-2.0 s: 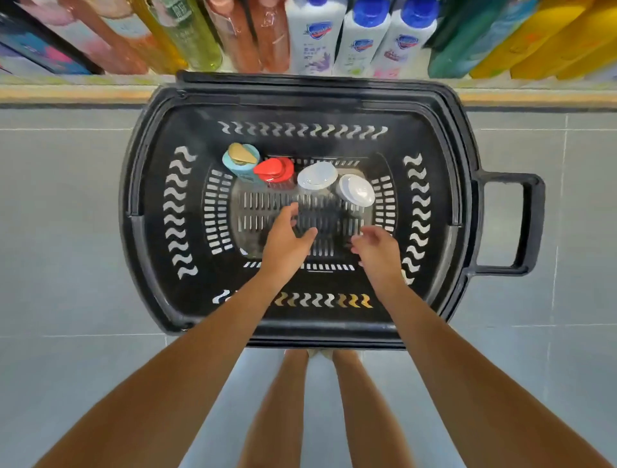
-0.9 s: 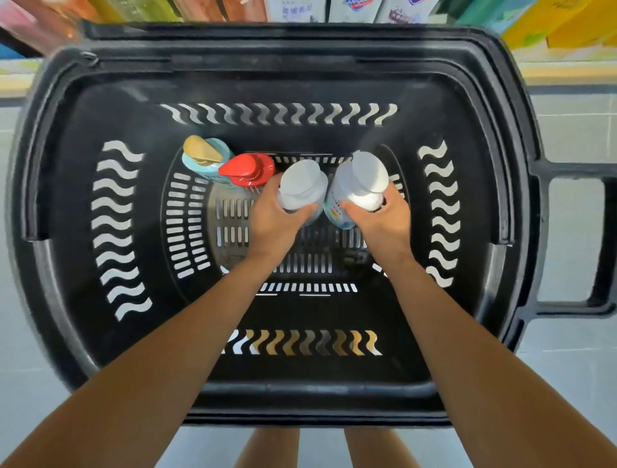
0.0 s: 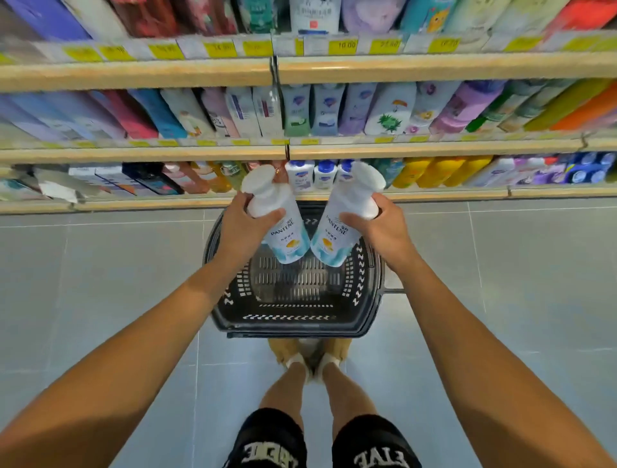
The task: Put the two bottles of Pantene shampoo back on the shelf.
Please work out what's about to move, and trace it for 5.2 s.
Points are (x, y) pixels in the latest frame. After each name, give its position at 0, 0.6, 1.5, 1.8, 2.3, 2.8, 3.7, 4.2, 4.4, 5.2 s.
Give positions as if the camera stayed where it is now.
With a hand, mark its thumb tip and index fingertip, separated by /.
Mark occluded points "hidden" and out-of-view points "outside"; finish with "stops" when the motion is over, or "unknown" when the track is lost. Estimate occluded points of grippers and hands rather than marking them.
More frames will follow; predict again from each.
white Pantene pump bottle: (279, 217) (287, 139) outside outside outside hidden outside outside outside outside
white Pantene pump bottle: (345, 217) (401, 137) outside outside outside outside outside hidden hidden hidden
left hand: (282, 211)/(263, 191) (305, 94)/(266, 58) outside outside unknown
right hand: (342, 218)/(352, 203) (387, 115)/(425, 82) outside outside outside outside outside unknown

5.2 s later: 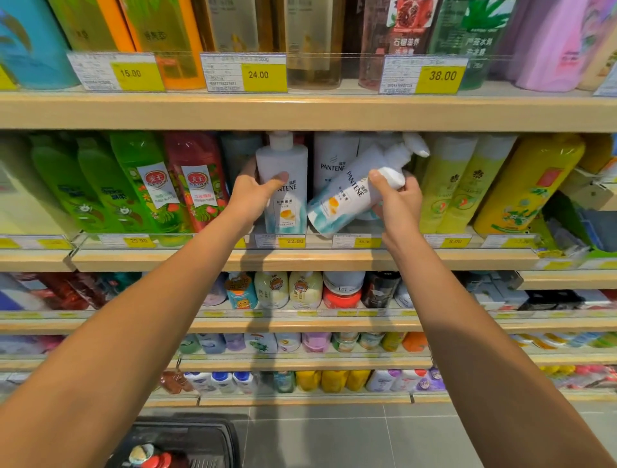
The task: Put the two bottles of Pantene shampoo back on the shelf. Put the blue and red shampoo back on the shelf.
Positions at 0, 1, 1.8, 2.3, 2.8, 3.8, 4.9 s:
white Pantene pump bottle: (283, 188) (311, 188) (341, 187) (348, 187) (352, 190) stops
white Pantene pump bottle: (359, 191) (361, 188) (390, 188) (398, 186) (401, 193) stops
left hand: (287, 172)/(274, 175) (313, 196)/(297, 188) (345, 199)/(327, 183) (349, 208)/(325, 188) (277, 267)/(270, 256) outside outside/(141, 448)
right hand: (370, 174)/(382, 175) (356, 204)/(369, 185) (390, 200)/(404, 194) (396, 205)/(413, 204) (303, 252)/(306, 257) (110, 458)/(110, 460) outside/(166, 450)

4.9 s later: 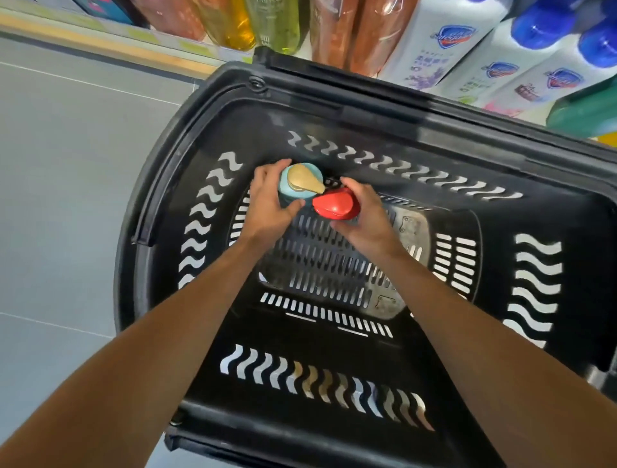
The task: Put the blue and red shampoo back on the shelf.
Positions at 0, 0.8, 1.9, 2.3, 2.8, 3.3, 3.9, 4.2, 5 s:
light blue bottle with gold pump: (301, 181) (302, 229) hidden hidden hidden hidden hidden hidden hidden
red Slek pump bottle: (336, 205) (392, 247) hidden hidden hidden hidden hidden hidden hidden
left hand: (304, 204)/(291, 164) (314, 241)/(276, 202) unknown
right hand: (329, 225)/(341, 180) (378, 268)/(403, 214) unknown

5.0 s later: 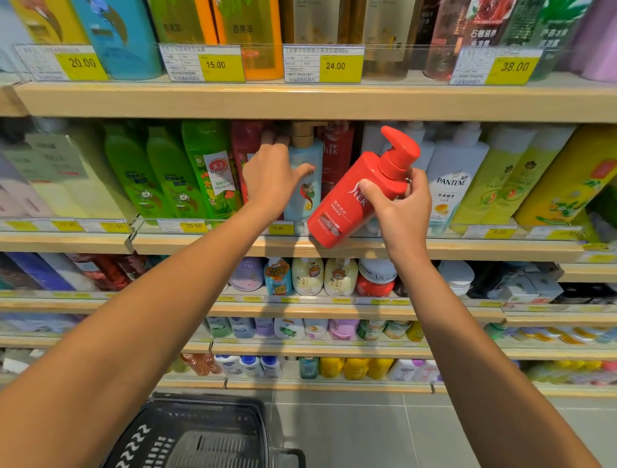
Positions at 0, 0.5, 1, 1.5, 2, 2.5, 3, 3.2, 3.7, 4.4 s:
red Slek pump bottle: (359, 193) (362, 177) (342, 176) stops
left hand: (315, 163)/(284, 158) (312, 162)/(278, 157) (305, 162)/(272, 154) (302, 161)/(277, 149) (295, 162)/(274, 163) (278, 180)/(274, 175) (159, 217)/(160, 213) (124, 215)/(121, 206) (126, 200)/(110, 180) (149, 212)/(129, 191)
right hand: (360, 182)/(387, 171) (353, 179)/(383, 164) (332, 162)/(364, 157) (334, 156)/(355, 142) (340, 159)/(355, 152) (336, 181)/(343, 180) (198, 212)/(200, 214) (170, 214)/(173, 214) (155, 194)/(178, 182) (165, 210)/(197, 192)

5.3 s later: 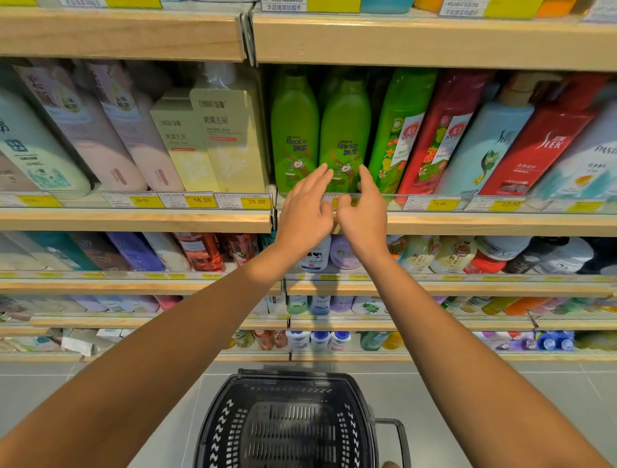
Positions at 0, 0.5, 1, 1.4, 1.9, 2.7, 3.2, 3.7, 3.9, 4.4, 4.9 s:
green Rejoice bottle: (344, 134) (345, 134) (347, 134) (382, 121) stops
red bottle with white label: (442, 134) (442, 134) (442, 134) (442, 134) (442, 134) (442, 134) (442, 134) (447, 129) (448, 129) (450, 130) (455, 133)
left hand: (323, 199)/(330, 166) (318, 198)/(327, 163) (322, 196)/(329, 167) (362, 200)/(364, 170) (386, 211)/(386, 167) (373, 207)/(380, 163) (390, 210)/(397, 170) (412, 214)/(420, 169) (413, 215)/(419, 169) (417, 199)/(419, 161) (392, 123)/(365, 116)
right hand: (345, 195)/(363, 165) (344, 195)/(361, 164) (349, 195)/(361, 166) (396, 202)/(399, 175) (409, 203)/(410, 170) (398, 193)/(398, 166) (428, 192)/(421, 174) (445, 187)/(442, 163) (448, 185)/(441, 162) (462, 166)/(461, 145) (459, 133)/(476, 105)

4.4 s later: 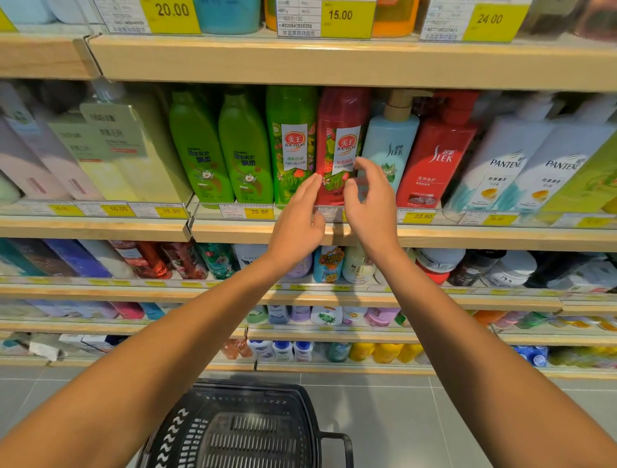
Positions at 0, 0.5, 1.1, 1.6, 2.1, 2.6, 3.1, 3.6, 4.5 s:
left hand: (318, 210)/(321, 173) (277, 136)/(255, 129) (290, 128)/(282, 133) (290, 111)/(264, 88) (288, 111)/(266, 101) (283, 110)/(263, 97) (280, 116)/(260, 86) (265, 140)/(257, 123) (207, 214)/(188, 181)
right hand: (351, 179)/(355, 158) (339, 147)/(359, 119) (338, 128)/(357, 141) (334, 124)/(361, 147) (331, 124)/(350, 153) (332, 124)/(352, 143) (332, 123)/(350, 150) (335, 142)/(356, 128) (241, 214)/(254, 180)

